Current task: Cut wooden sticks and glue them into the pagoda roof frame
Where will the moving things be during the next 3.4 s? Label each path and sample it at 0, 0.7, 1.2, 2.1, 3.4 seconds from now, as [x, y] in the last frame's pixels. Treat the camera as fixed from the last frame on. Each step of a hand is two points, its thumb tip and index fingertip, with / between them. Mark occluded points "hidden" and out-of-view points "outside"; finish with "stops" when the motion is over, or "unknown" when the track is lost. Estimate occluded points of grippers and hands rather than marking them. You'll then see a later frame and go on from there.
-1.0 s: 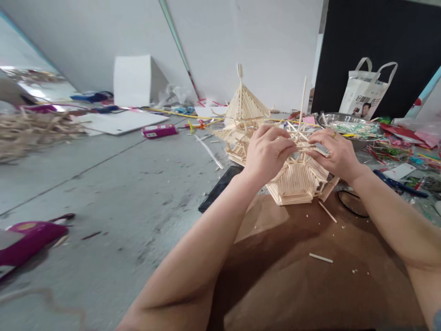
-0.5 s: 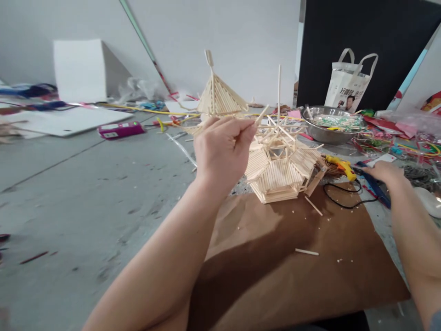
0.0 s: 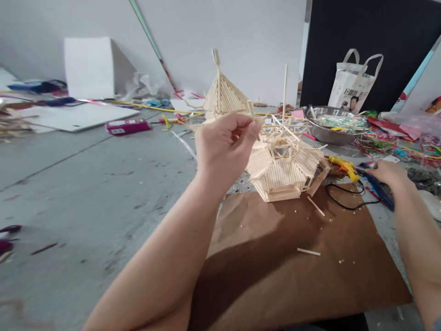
yellow hot glue gun: [346, 167] [350, 147] [374, 134] [361, 161] [357, 163]
short wooden stick: [258, 119] [266, 134] [276, 143] [298, 155] [299, 155]
left hand: [172, 133]/[170, 141] [178, 133]/[173, 143] [190, 141]/[185, 150] [208, 167]/[210, 173] [209, 166]/[211, 173]
right hand: [274, 174]/[282, 177] [262, 161]/[265, 166] [277, 155]/[279, 154] [259, 180]/[258, 184] [256, 182]/[258, 186]

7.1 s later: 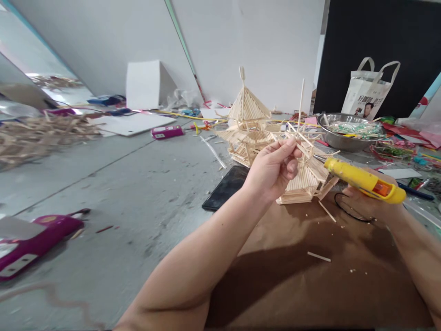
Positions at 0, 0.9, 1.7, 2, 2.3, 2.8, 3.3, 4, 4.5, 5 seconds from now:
short wooden stick: [294, 142] [294, 137] [303, 137] [296, 141] [290, 140] [287, 139] [292, 141] [292, 145] [298, 147] [295, 148]

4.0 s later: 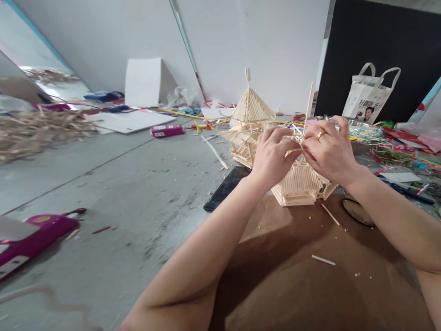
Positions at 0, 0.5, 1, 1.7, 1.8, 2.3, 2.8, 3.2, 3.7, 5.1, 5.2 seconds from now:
right hand: [216, 151]/[215, 153] [228, 160]/[231, 151] [222, 157]/[223, 155] [220, 155]/[222, 155] [220, 155]/[222, 155] [220, 155]/[223, 156] [219, 156]/[221, 155] [221, 154]/[221, 156] [220, 155]/[222, 156] [226, 155]/[226, 154] [226, 155]/[226, 154]

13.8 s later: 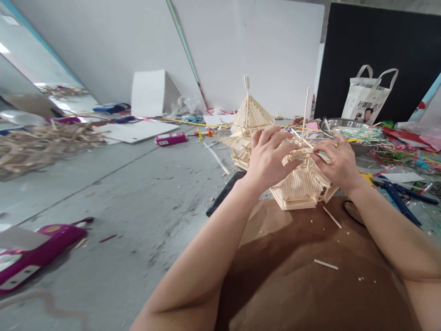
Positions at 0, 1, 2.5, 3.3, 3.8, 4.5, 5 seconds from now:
wooden stick pagoda roof frame with center pole: [300, 178] [300, 178] [300, 178] [309, 166] [307, 168] [299, 167] [299, 167]
left hand: [214, 166]/[211, 157] [206, 162]/[208, 158] [173, 125]/[180, 148] [201, 211]/[195, 200] [201, 201]/[198, 204] [189, 195]/[189, 195] [187, 197]/[186, 194]
right hand: [225, 159]/[225, 161] [224, 159]/[225, 160] [251, 163]/[251, 169] [249, 164]/[247, 161] [247, 166]/[249, 165] [250, 194]/[241, 188] [261, 190]/[252, 190]

